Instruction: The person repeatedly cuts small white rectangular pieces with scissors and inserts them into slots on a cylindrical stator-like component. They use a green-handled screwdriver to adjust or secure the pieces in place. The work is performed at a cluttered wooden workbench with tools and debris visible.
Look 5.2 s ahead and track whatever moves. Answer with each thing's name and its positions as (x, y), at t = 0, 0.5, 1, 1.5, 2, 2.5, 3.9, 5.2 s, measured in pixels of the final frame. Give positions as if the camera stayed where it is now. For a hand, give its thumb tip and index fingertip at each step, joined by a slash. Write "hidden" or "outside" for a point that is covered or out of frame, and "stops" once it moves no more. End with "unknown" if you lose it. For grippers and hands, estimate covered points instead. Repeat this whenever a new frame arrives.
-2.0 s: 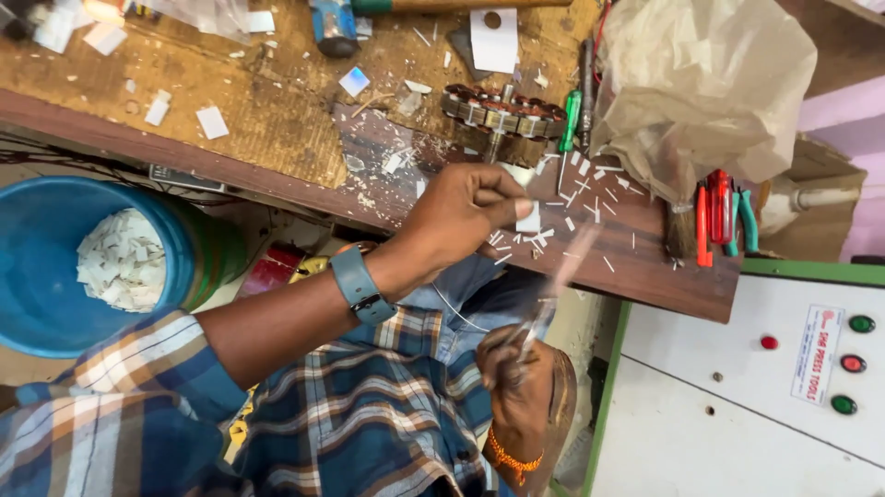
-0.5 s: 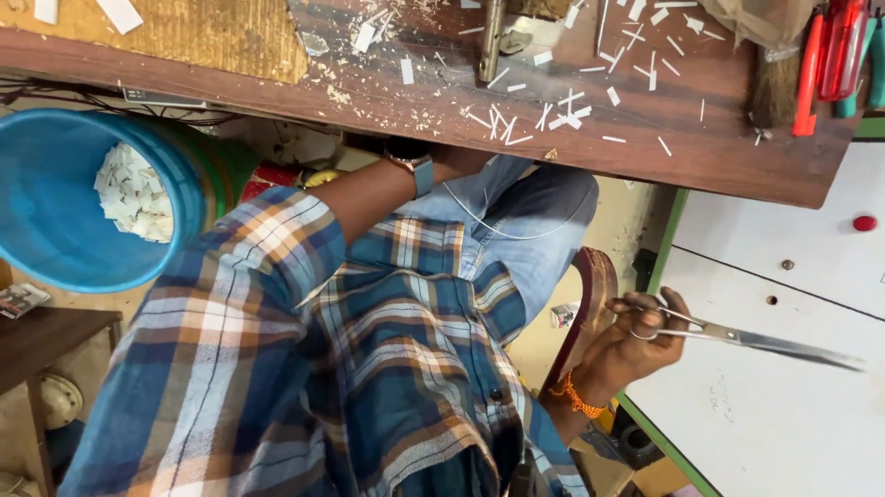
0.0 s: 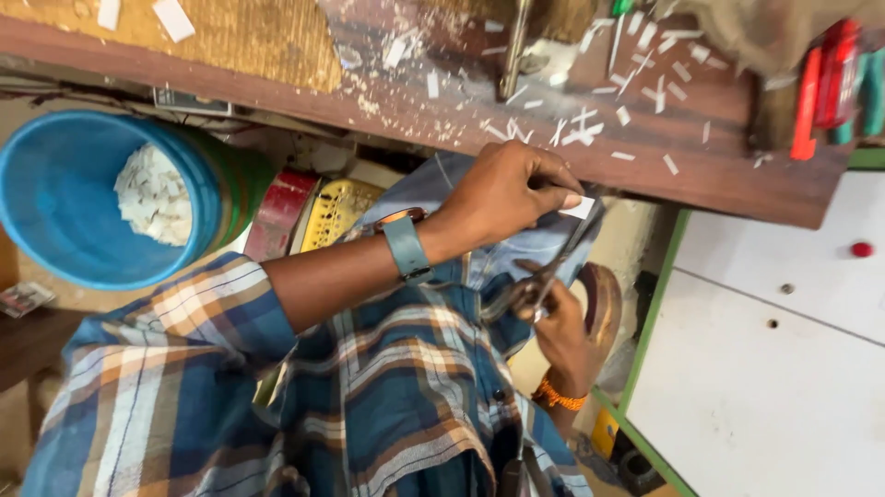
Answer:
metal scissors: (556, 265) (543, 232) (543, 225) (593, 226) (577, 211) (562, 197) (702, 46) (702, 46)
small white rectangular piece: (578, 207) (559, 170) (555, 160) (550, 121) (596, 137) (593, 144) (597, 122) (625, 117)
left hand: (579, 200)/(578, 194) (555, 159)/(551, 164) (556, 147)/(547, 155) (547, 113)/(547, 114) (590, 126)/(599, 119) (590, 131)/(589, 128) (582, 117)/(580, 111) (623, 102)/(613, 109)
right hand: (511, 307)/(518, 266) (507, 311)/(501, 274) (499, 302)/(502, 270) (535, 265)/(532, 260) (534, 285)/(525, 236) (517, 297)/(508, 238) (614, 144)/(627, 117) (630, 111)/(643, 104)

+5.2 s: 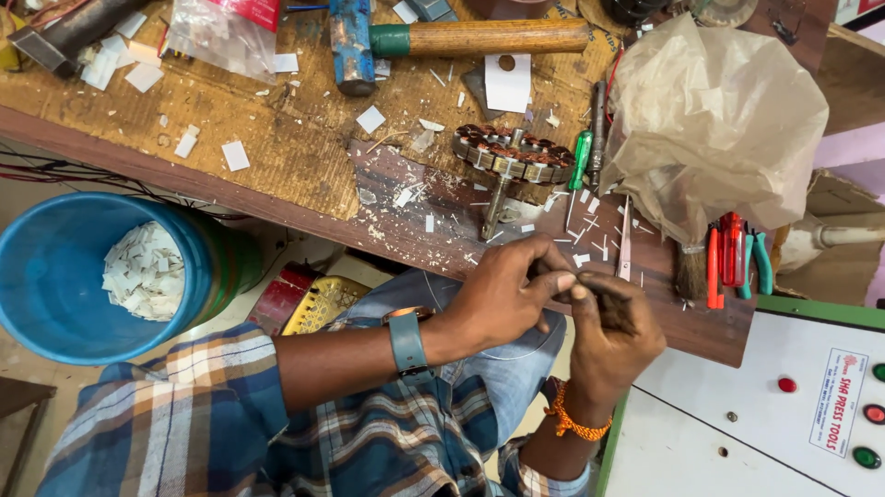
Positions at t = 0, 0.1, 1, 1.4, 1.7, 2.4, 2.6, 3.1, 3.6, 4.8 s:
small white rectangular piece: (574, 286) (568, 279) (557, 249) (596, 270) (583, 275) (573, 288) hidden hidden hidden (546, 314)
left hand: (572, 277)/(565, 279) (563, 270)/(554, 269) (562, 254)/(567, 244) (590, 275)/(604, 256) (570, 274)/(571, 267) (572, 287)/(566, 284) (550, 289)/(544, 273) (521, 288)/(540, 262) (513, 286)/(533, 268) (532, 319)/(555, 295)
right hand: (578, 281)/(587, 276) (571, 278)/(577, 272) (576, 278)/(576, 253) (596, 285)/(623, 271) (582, 276)/(600, 272) (574, 290)/(594, 287) (574, 286)/(586, 279) (565, 273)/(567, 267) (551, 270)/(555, 263) (560, 312)/(541, 279)

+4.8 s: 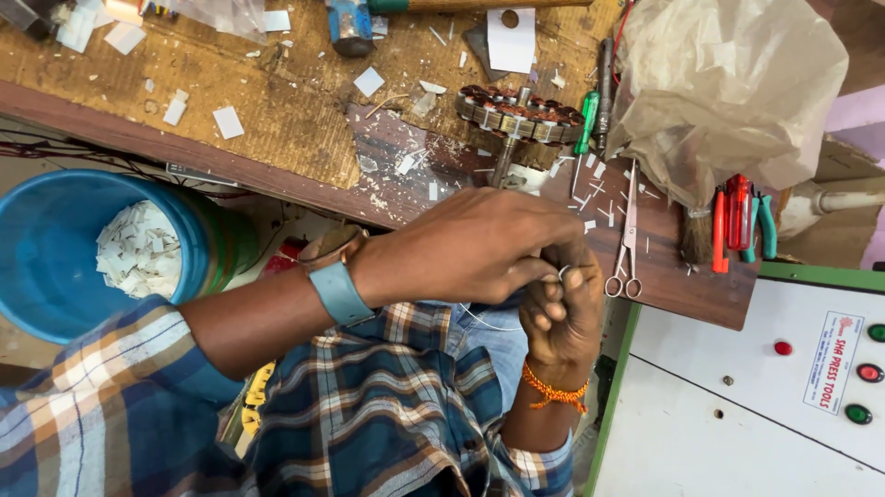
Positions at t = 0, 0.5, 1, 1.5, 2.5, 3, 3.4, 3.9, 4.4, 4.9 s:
copper-wound stator with shaft: (519, 116) (519, 116) (519, 116) (495, 124) (506, 127) (506, 131) (510, 126) (510, 131) (511, 133) (509, 124)
small white rectangular piece: (563, 272) (592, 255) (618, 240) (505, 184) (539, 164) (535, 145) (535, 141) (525, 141) (529, 142) (521, 138)
left hand: (550, 276)/(574, 251) (524, 246)/(547, 240) (498, 133)/(572, 97) (477, 149)/(531, 86) (483, 129)/(535, 102) (511, 146)/(546, 100) (516, 143)/(542, 106) (512, 145)/(541, 105) (513, 151)/(548, 102) (504, 147)/(546, 97)
right hand: (576, 271)/(555, 239) (551, 254)/(532, 231) (618, 251)/(636, 242) (515, 180)/(520, 187) (539, 159)/(550, 160) (543, 149)/(546, 152) (543, 145)/(552, 144) (531, 154)/(536, 154) (534, 156)/(532, 149) (527, 146)/(523, 140)

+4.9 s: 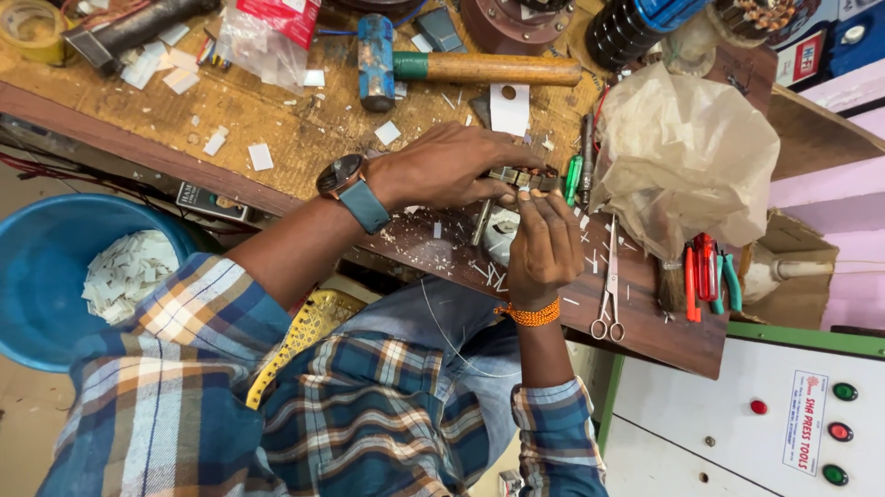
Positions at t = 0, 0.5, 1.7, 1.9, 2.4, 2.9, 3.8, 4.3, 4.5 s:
green-handled screwdriver: (573, 182) (573, 182) (573, 182) (573, 182) (563, 178) (578, 173) (618, 199) (579, 195) (589, 179)
left hand: (508, 198)/(546, 158) (507, 202)/(541, 162) (502, 187)/(501, 149) (509, 186)/(509, 143) (511, 205)/(544, 150) (514, 209)/(551, 152) (520, 201)/(544, 166) stops
right hand: (529, 198)/(526, 193) (520, 193)/(553, 175) (512, 180)/(532, 158) (522, 186)/(541, 169) (562, 201)/(602, 159) (576, 172)/(597, 158) (608, 193)/(660, 185) (559, 186)/(589, 170) (556, 175)/(589, 158)

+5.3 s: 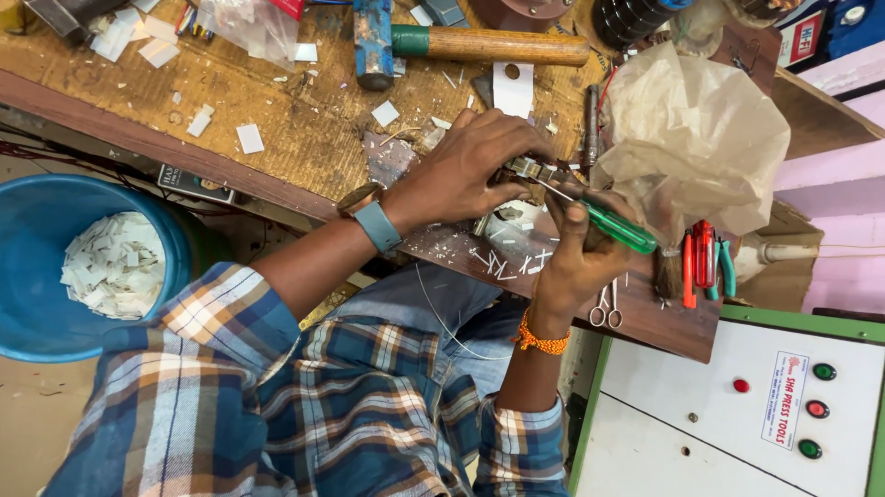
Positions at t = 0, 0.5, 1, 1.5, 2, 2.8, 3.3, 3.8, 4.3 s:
green-handled screwdriver: (600, 215) (567, 232) (600, 206) (568, 211) (568, 222) (562, 210) (565, 219) stops
small white rectangular piece: (384, 113) (384, 113) (384, 113) (384, 113) (384, 113) (384, 113) (384, 113) (428, 194) (467, 265)
left hand: (524, 199)/(545, 152) (533, 188)/(541, 153) (490, 163)/(539, 137) (516, 172)/(552, 141) (530, 190)/(571, 147) (537, 177)/(550, 100) (385, 94)/(411, 91) (436, 105)/(420, 92) (479, 274)/(488, 264)
right hand: (578, 203)/(593, 194) (542, 209)/(556, 199) (590, 216)/(607, 212) (559, 207)/(578, 184) (561, 206)/(568, 181) (555, 210)/(567, 181) (552, 213)/(557, 177) (563, 216)/(569, 189) (489, 283)/(487, 276)

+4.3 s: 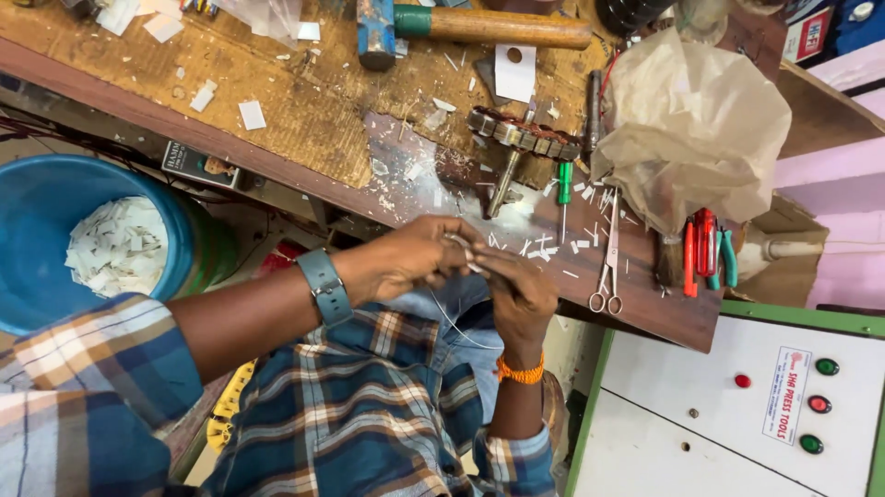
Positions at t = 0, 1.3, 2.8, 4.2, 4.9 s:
metal scissors: (611, 255) (611, 255) (541, 321) (541, 299) (613, 308)
small white rectangular piece: (463, 248) hidden (552, 252) (550, 252) hidden
left hand: (475, 256)/(484, 247) (505, 350)/(517, 334) (557, 244)/(554, 239) (556, 232)/(552, 236) (505, 307)/(515, 312)
right hand: (484, 264)/(482, 256) (505, 341)/(508, 342) (511, 367)/(484, 331) (510, 354)/(486, 352) (530, 325)/(540, 309)

